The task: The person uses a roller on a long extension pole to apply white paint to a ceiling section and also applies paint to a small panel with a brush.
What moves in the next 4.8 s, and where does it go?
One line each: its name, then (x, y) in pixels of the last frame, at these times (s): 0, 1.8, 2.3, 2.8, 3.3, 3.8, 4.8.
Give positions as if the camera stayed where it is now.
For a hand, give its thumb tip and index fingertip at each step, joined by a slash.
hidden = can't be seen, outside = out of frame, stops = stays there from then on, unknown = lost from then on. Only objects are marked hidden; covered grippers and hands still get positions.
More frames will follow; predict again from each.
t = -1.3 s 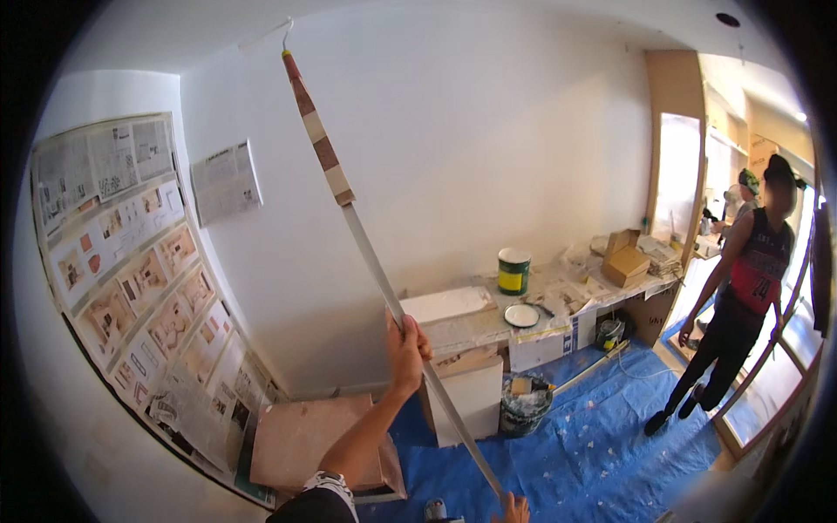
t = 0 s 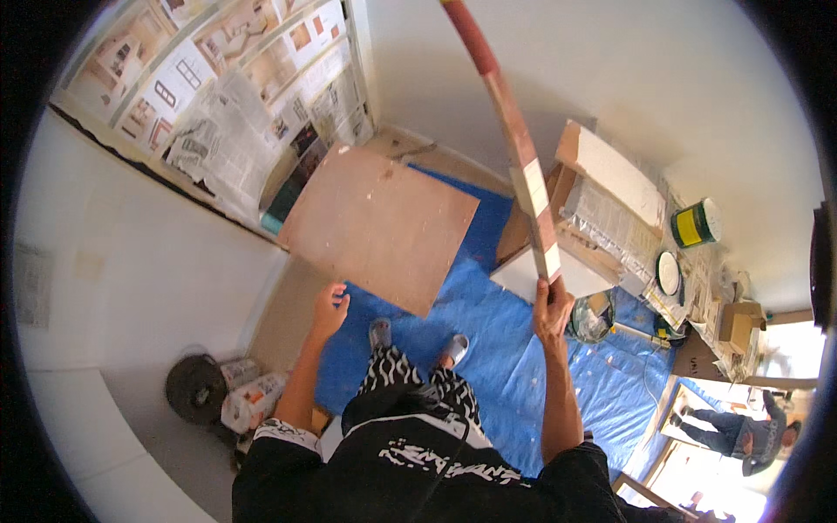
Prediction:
paint roller on a long extension pole: (544, 255) (571, 140) (601, 58) (608, 35) outside outside hidden
left hand: (350, 298)/(345, 288) (236, 56)/(224, 42) outside outside outside outside unknown
right hand: (544, 282)/(545, 277) (560, 148)/(567, 145) (594, 65)/(596, 70) (601, 32)/(601, 40) outside unknown

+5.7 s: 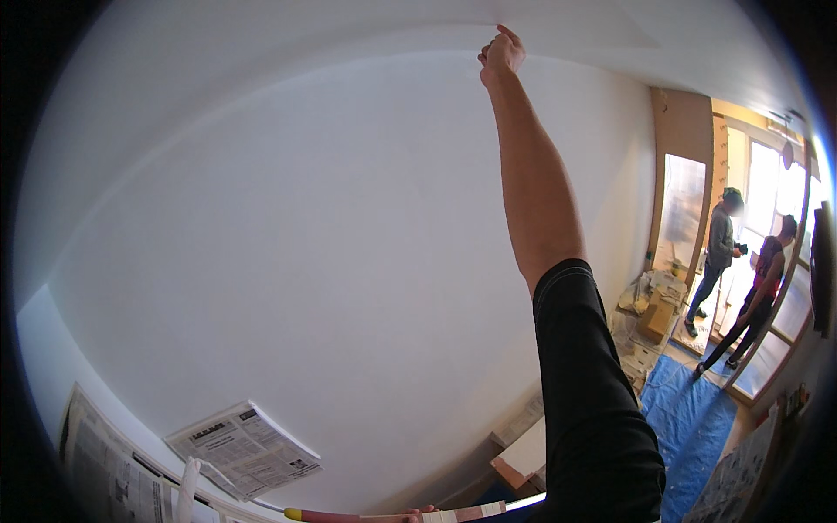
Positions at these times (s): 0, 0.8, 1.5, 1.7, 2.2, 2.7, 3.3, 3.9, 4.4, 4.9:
paint roller on a long extension pole: (492, 510) (487, 508) (486, 507) (489, 507) (498, 511) (518, 512) outside outside outside (651, 486)
left hand: (409, 505)/(411, 499) (408, 507)/(410, 501) (408, 509)/(409, 503) (409, 510)/(410, 503) (421, 513)/(422, 505) (437, 517)/(442, 509) (453, 518)/(459, 509) outside/(470, 522) outside/(552, 515) (642, 489)/(631, 474)
right hand: (500, 42)/(496, 27) (495, 29)/(498, 34) (492, 27)/(498, 29) (492, 29)/(497, 28) (508, 101)/(508, 110) (578, 328)/(574, 334) (671, 453)/(676, 462) (638, 488)/(638, 484) (622, 493)/(621, 479) (655, 491)/(658, 489)

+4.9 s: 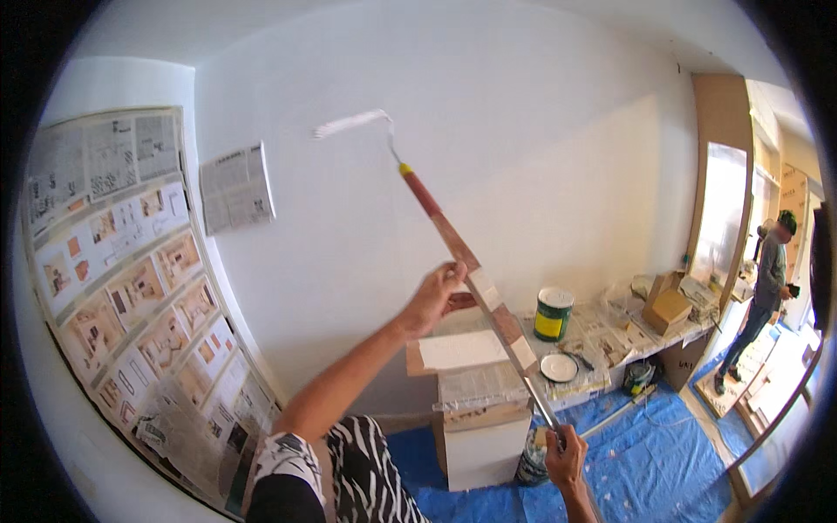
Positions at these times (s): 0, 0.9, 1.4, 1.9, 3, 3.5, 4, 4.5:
paint roller on a long extension pole: (526, 370) (589, 369) (552, 389) (565, 396) (589, 441) (562, 388) (599, 318) (586, 207)
left hand: (462, 265)/(474, 273) outside outside outside outside (428, 521)/(430, 511) (609, 324)/(605, 317) (608, 223)/(597, 221)
right hand: (550, 434)/(557, 435) (587, 403)/(591, 417) (553, 414)/(555, 428) (561, 414)/(565, 427) (580, 467)/(583, 469) (568, 436)/(573, 443) (621, 438)/(628, 419) (601, 521)/(602, 516)

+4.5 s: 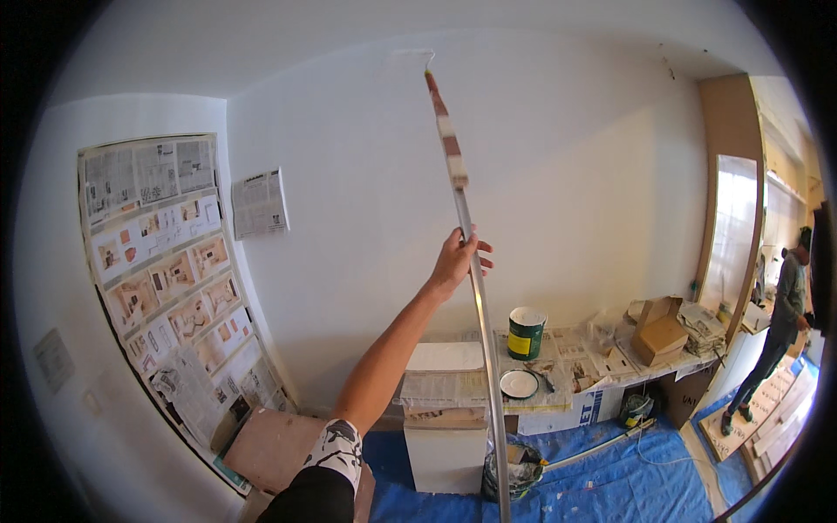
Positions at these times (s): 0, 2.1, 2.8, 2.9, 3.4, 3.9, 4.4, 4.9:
paint roller on a long extension pole: (466, 222) (394, 141) (360, 125) (371, 127) (406, 140) (417, 152) (439, 140) (448, 135)
left hand: (476, 235)/(479, 234) (422, 167)/(430, 161) (409, 153)/(421, 147) (412, 154)/(424, 148) (431, 154)/(437, 150) (439, 171)/(444, 166) (462, 165)/(467, 160) (472, 165)/(478, 160)
right hand: outside (423, 439)/(445, 413) (410, 518)/(438, 494) (415, 505)/(445, 478) (434, 382)/(453, 354) (445, 363)/(461, 341) (467, 352)/(483, 329) (486, 416)/(504, 389)

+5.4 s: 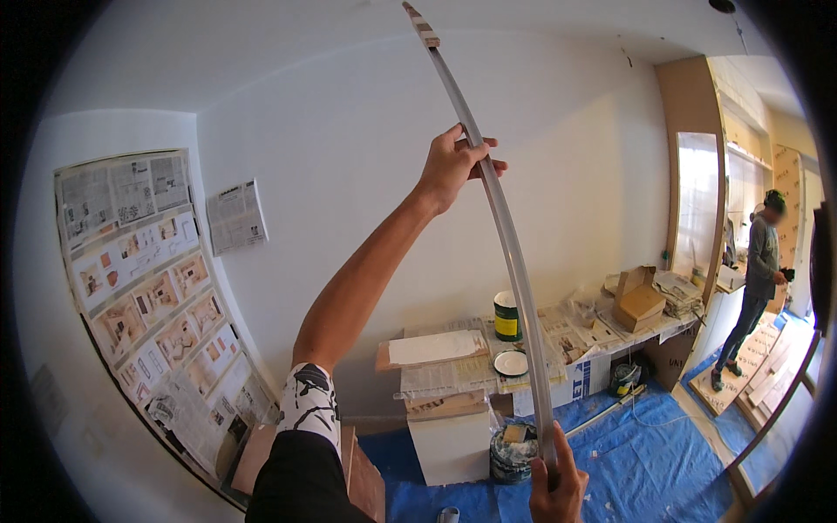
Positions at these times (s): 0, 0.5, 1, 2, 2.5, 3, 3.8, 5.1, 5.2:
paint roller on a long extension pole: (463, 111) (459, 121) (443, 131) (472, 133) (484, 123) (529, 110) (520, 117) (505, 134) (504, 131)
left hand: (485, 145)/(487, 140) (471, 139)/(474, 134) (453, 144)/(454, 140) (485, 152)/(487, 149) (497, 145)/(498, 142) (538, 137)/(538, 134) (524, 136)/(523, 132) (513, 154)/(513, 150) (511, 150)/(511, 147)
right hand: (537, 462)/(557, 427) (529, 403)/(544, 367) (497, 329)/(507, 301) (525, 322)/(533, 300) (539, 346)/(550, 321) (595, 427)/(607, 393) (585, 388)/(595, 355) (555, 316)/(561, 297) (554, 314)/(560, 294)

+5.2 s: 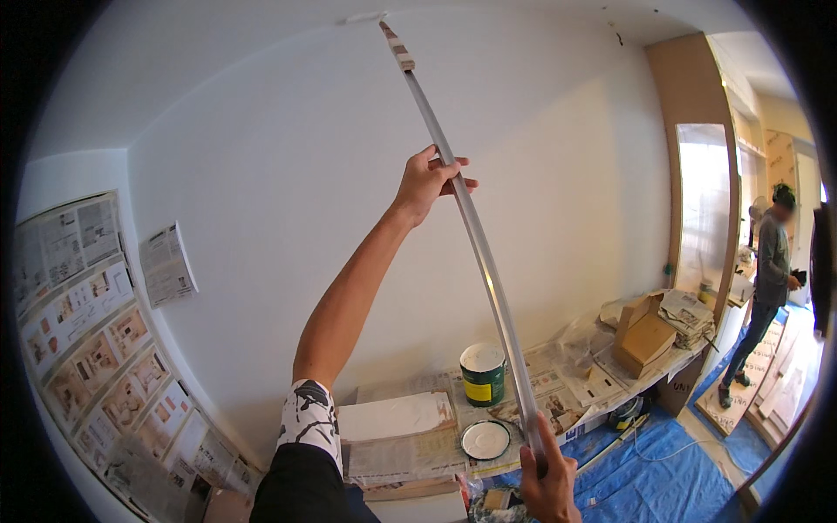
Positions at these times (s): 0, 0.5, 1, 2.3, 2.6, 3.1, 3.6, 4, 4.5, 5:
paint roller on a long extension pole: (435, 131) (466, 105) (606, 11) (438, 135) (446, 151) (535, 395) (496, 468) (468, 476) (449, 496) (462, 491)
left hand: (457, 164)/(459, 158) (493, 157)/(495, 149) (620, 146)/(597, 134) (459, 170)/(456, 161) (471, 196)/(469, 182) (518, 345)/(510, 330) (504, 467)/(494, 456) (463, 464)/(450, 456) (447, 487)/(431, 479) (455, 488)/(434, 484)
right hand: (528, 453)/(542, 418) (562, 514)/(581, 481) outside (537, 458)/(550, 424) (548, 478)/(561, 445) outside outside outside (525, 490)/(525, 487) (497, 343)/(505, 333)

